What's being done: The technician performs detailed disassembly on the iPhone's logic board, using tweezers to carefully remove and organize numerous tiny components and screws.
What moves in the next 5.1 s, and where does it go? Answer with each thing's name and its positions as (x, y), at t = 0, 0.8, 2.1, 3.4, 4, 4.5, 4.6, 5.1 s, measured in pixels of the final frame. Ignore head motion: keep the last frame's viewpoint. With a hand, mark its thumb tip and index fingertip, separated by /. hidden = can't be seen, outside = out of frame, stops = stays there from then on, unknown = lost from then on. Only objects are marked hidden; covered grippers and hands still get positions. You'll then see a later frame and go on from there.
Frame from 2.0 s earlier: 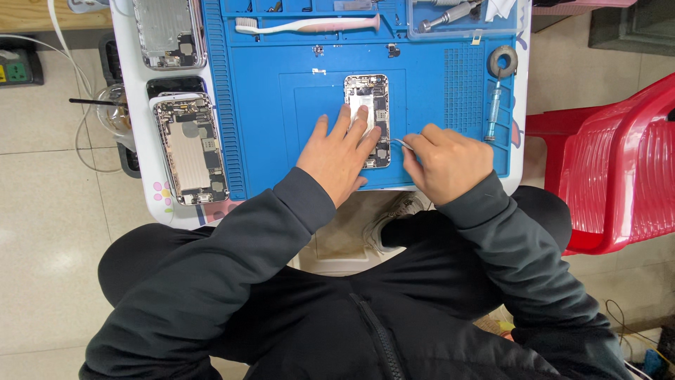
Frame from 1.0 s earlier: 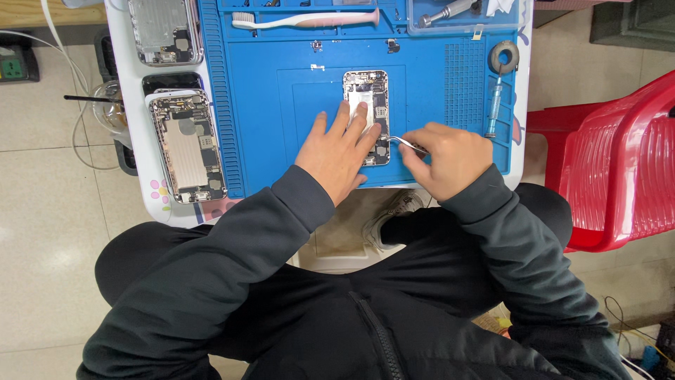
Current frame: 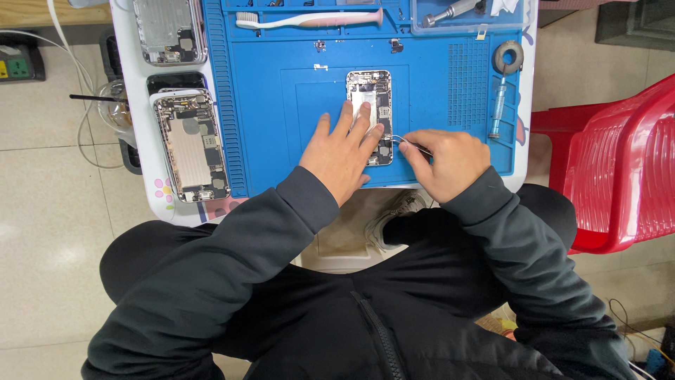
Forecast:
curved metal tweezers: (417, 147) (413, 147) (413, 147) (409, 145) (411, 143) (411, 141) (411, 143) (425, 112)
right hand: (405, 140)/(403, 141) (402, 141)/(403, 141) (403, 143)/(403, 142) (400, 143)/(404, 142) (406, 141)/(404, 143) (406, 138)/(405, 144) (403, 140)/(405, 142) (413, 105)/(409, 104)

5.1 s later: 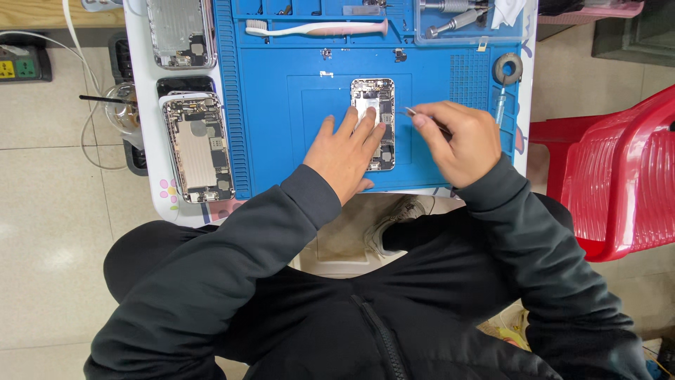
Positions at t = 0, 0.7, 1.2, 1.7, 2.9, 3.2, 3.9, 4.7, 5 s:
curved metal tweezers: (428, 119) (390, 94) (389, 99) (386, 102) (385, 99) (389, 98) (384, 106) stops
right hand: (416, 112)/(412, 111) (386, 93)/(383, 85) (390, 102)/(389, 96) (384, 104)/(387, 97) (384, 100)/(386, 93) (385, 96)/(386, 88) (379, 103)/(382, 95) stops

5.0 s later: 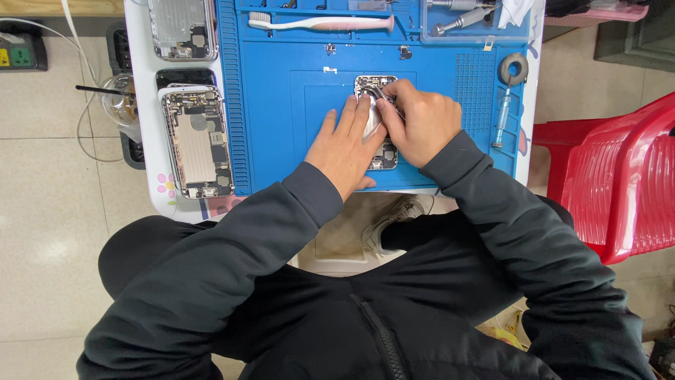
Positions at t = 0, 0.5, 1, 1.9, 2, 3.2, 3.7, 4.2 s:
curved metal tweezers: (388, 99) (389, 100) (436, 73) (407, 107) (406, 109) (399, 114) (406, 115) (420, 121)
iPhone logic board: (386, 103) (386, 103) (386, 103) (398, 107) (398, 108) (399, 107) (404, 96) (396, 97)
left hand: (372, 184)/(382, 125) (372, 185)/(383, 125) (372, 183)/(381, 116) (381, 195)/(383, 126) (382, 197)/(383, 126) (384, 195)/(381, 125) (378, 180)/(376, 120) (380, 90)/(387, 80)
right hand: (385, 100)/(389, 94) (386, 100)/(388, 96) (425, 72)/(427, 70) (390, 118)/(406, 109) (389, 121)/(406, 114) (392, 130)/(400, 114) (409, 121)/(409, 113) (390, 126)/(406, 121)

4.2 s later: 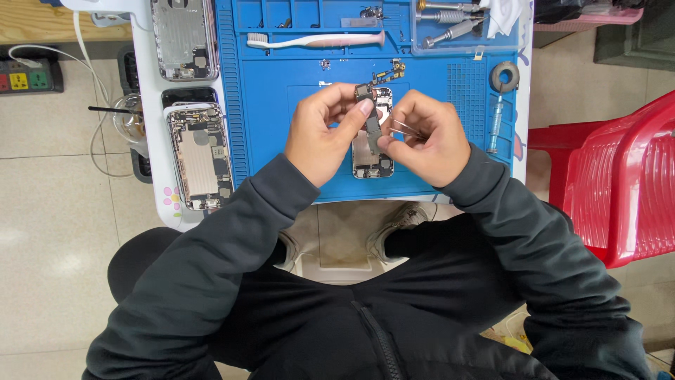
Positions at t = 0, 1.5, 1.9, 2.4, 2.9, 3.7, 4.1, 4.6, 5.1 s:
curved metal tweezers: (409, 131) (417, 118) (416, 117) (415, 117) (414, 116) (411, 118) (411, 117) (423, 107) (419, 110)
iPhone logic board: (371, 112) (370, 105) (370, 106) (370, 106) (370, 106) (369, 107) (369, 106) (358, 117) (362, 119)
right hand: (380, 136)/(395, 131) (402, 109)/(399, 107) (402, 108)/(400, 109) (402, 110)/(396, 113) (400, 108)/(394, 113) (399, 111)/(393, 115) (397, 110)/(392, 113) (409, 96)/(405, 94) (400, 104)/(395, 100)

